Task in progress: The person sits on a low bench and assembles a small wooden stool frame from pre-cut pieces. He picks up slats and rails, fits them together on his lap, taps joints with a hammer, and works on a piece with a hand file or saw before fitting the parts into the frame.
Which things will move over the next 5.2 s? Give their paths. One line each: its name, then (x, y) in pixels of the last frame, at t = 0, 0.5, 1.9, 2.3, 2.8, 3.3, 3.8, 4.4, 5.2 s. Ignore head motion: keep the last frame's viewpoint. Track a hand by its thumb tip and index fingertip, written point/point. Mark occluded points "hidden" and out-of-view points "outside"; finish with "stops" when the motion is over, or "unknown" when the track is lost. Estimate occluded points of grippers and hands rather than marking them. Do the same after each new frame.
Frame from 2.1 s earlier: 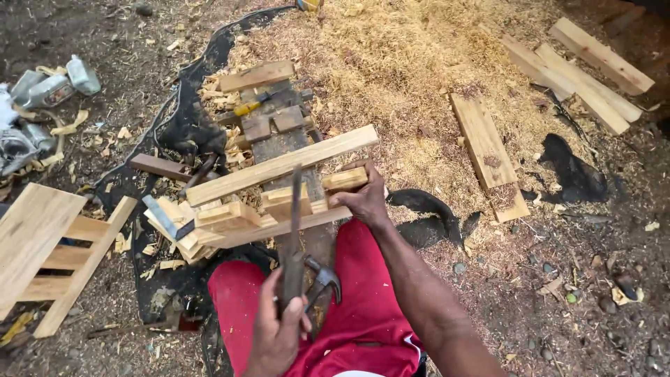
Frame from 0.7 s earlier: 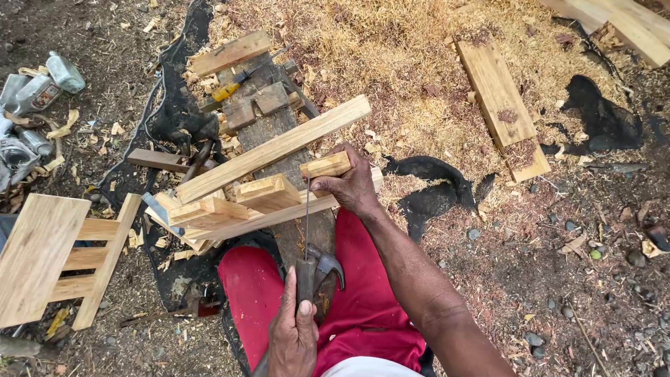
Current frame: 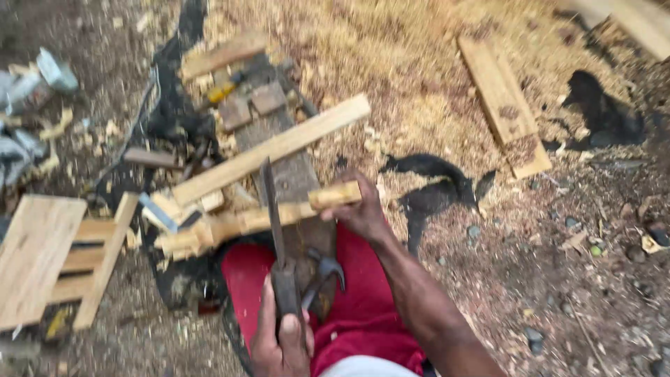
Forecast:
flat hand file with dark handle: (282, 262) (317, 273) (324, 290) (328, 288) (300, 249) (307, 292) (329, 299) (271, 283) (304, 292)
wooden frame section with three slats: (262, 218) (269, 209) (265, 212) (266, 210) (251, 223) (268, 216) (268, 220) (276, 214) (240, 209)
left hand: (285, 322)/(267, 286) (313, 328)/(302, 292) (321, 344)/(309, 310) (325, 338)/(313, 304) (304, 306)/(286, 271) (304, 346)/(289, 308) (327, 352)/(314, 315) (285, 333)/(254, 301) (313, 330)/(286, 295)
right hand: (320, 222)/(334, 192) (326, 207)/(341, 181) (320, 212)/(339, 187) (324, 213)/(340, 190) (316, 233)/(334, 199) (323, 214)/(338, 189) (322, 218)/(338, 191) (327, 210)/(338, 187) (322, 236)/(283, 184)

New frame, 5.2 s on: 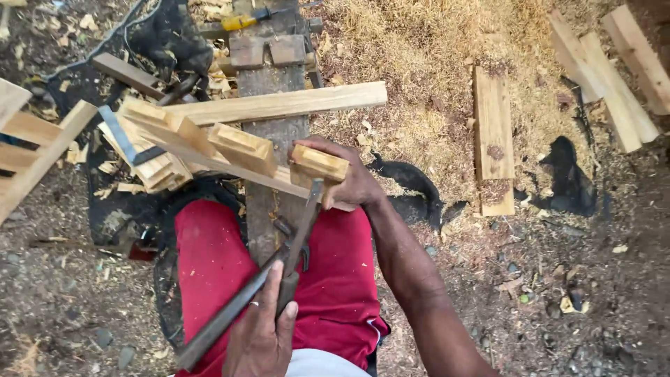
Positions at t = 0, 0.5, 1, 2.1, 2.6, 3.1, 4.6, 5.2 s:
flat hand file with dark handle: (291, 264) (295, 264) (294, 261) (289, 256) (284, 252) (285, 247) (289, 280) (285, 271)
wooden frame section with three slats: (246, 159) (242, 167) (241, 166) (241, 165) (243, 164) (243, 160) (225, 167) (234, 162)
left hand: (291, 304)/(272, 263) (297, 303)/(284, 261) (294, 300)/(284, 258) (286, 294)/(278, 253) (280, 288)/(275, 249) (281, 283)/(278, 243) (294, 317)/(276, 277) (283, 317)/(272, 267)
right hand: (327, 211)/(296, 147) (324, 221)/(288, 150) (323, 222)/(287, 151) (318, 218)/(293, 151) (318, 216)/(296, 154) (315, 211)/(302, 154) (313, 222)/(287, 165) (319, 210)/(294, 162)

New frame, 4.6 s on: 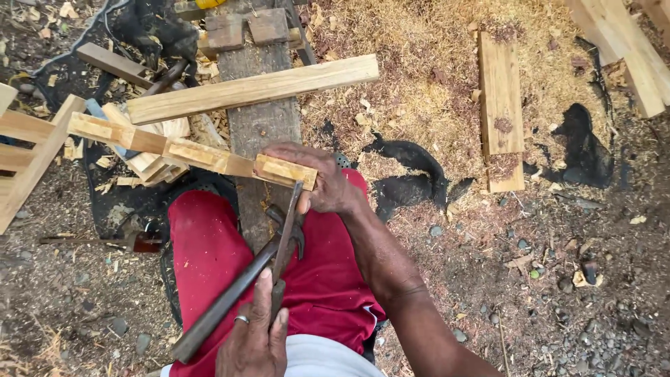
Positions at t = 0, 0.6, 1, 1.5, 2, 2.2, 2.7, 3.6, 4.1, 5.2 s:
flat hand file with dark handle: (277, 274) (271, 267) (276, 265) (257, 278) (281, 280) (283, 286) (276, 297) (138, 221) (289, 258) (308, 264)
wooden frame section with three slats: (203, 158) (212, 152) (210, 146) (209, 193) (203, 172) (203, 170) (202, 171) (230, 169) stops
left hand: (284, 312)/(263, 272) (271, 312)/(256, 264) (277, 313)/(261, 267) (258, 323)/(228, 290) (284, 329)/(269, 288) (285, 332)/(271, 293) (265, 343)/(236, 300) outside/(124, 280) outside/(229, 200) outside/(252, 259)
right hand: (301, 214)/(272, 154) (305, 201)/(280, 150) (305, 199)/(281, 151) (301, 245)/(275, 184) (306, 231)/(267, 168) (307, 228)/(268, 166) (301, 228)/(263, 164) (301, 225)/(265, 162) (338, 174)/(269, 160) (336, 165)/(267, 164)

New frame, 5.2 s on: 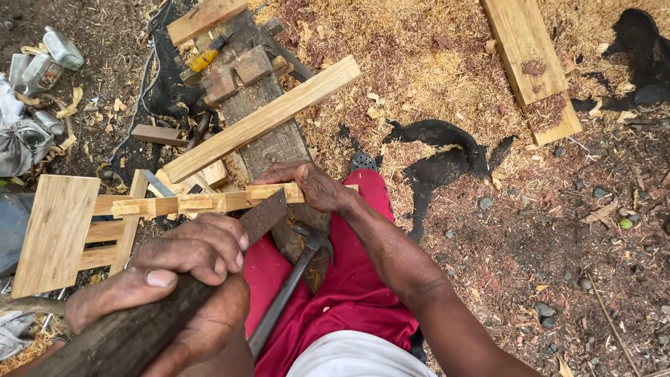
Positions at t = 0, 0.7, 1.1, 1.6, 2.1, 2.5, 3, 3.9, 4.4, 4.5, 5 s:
flat hand file with dark handle: (199, 274) (194, 227) (137, 227) (181, 288) (222, 288) (186, 260) (172, 203) (212, 101) (257, 69) stops
wooden frame section with three slats: (215, 201) (290, 194) (294, 194) (210, 205) (211, 204) (247, 195) (289, 194) (217, 192) (208, 131) (211, 134) (267, 174)
long wooden rail: (263, 119) (263, 119) (263, 119) (263, 119) (263, 119) (263, 119) (263, 119) (263, 119) (251, 101) (256, 106) (146, 108)
left hand: outside/(149, 280) (140, 300)/(184, 187) outside/(49, 222) outside/(148, 249) outside/(188, 269) outside/(168, 236) (78, 271)/(153, 175) (272, 90)/(261, 73) (273, 121)/(263, 96) (268, 124)/(261, 93) (210, 126)/(206, 82)
right hand: (304, 171)/(257, 187) (300, 178)/(260, 188) (303, 172)/(273, 182) (297, 178)/(256, 193) (298, 176)/(257, 191) (298, 177)/(261, 189) (297, 170)/(259, 185) (283, 212)/(257, 194) (262, 163)/(253, 147) (266, 161)/(260, 143) (331, 150)/(338, 131)

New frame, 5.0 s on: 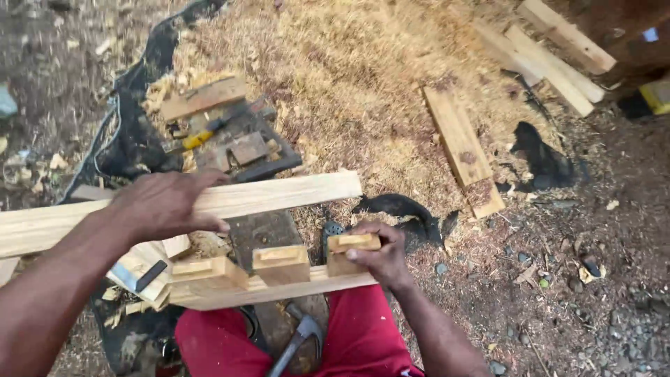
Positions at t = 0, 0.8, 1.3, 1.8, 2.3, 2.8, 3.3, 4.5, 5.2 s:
wooden frame section with three slats: (281, 279) (302, 324) (300, 323) (300, 325) (302, 325) (300, 326) (302, 333) (321, 330) (297, 338)
long wooden rail: (162, 212) (242, 272) (260, 265) (271, 264) (272, 257) (275, 264) (288, 263) (279, 259) (246, 254)
left hand: (228, 230)/(222, 182) (296, 243)/(271, 212) (315, 246)/(288, 211) (326, 249)/(304, 208) (320, 248)/(304, 201) (320, 260)/(297, 217) (319, 265)/(301, 218) (300, 284)/(297, 210) (296, 263)/(272, 251)
right hand: (348, 254)/(354, 236) (350, 253)/(352, 220) (352, 254)/(354, 218) (350, 256)/(357, 214) (351, 258)/(358, 217) (354, 260)/(360, 221) (391, 231)/(374, 208) (325, 263)/(303, 198) (320, 271)/(286, 215)

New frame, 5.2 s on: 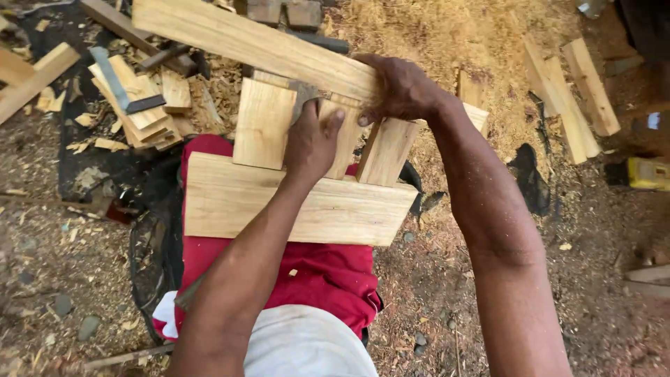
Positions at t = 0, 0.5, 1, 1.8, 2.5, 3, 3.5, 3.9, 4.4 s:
wooden frame section with three slats: (306, 188) (320, 185) (316, 185) (313, 180) (315, 180) (316, 184) (312, 184) (309, 185) (312, 189)
long wooden rail: (314, 66) (309, 70) (319, 78) (314, 70) (315, 73) (311, 78) (314, 77) (305, 75) (305, 82)
left hand: (340, 113)/(314, 99) (337, 115)/(314, 104) (278, 144)/(274, 136) (246, 75)/(232, 90) (285, 43)/(241, 52) (253, 83)/(220, 75) (243, 59)/(238, 99) (220, 66)/(217, 101) (366, 39)/(348, 25)
right hand: (361, 130)/(353, 62) (357, 135)/(352, 60) (351, 131)/(348, 59) (353, 131)/(348, 58) (353, 133)/(344, 64) (353, 134)/(346, 61) (357, 137)/(350, 62) (354, 140)/(351, 67) (349, 141)/(360, 85)

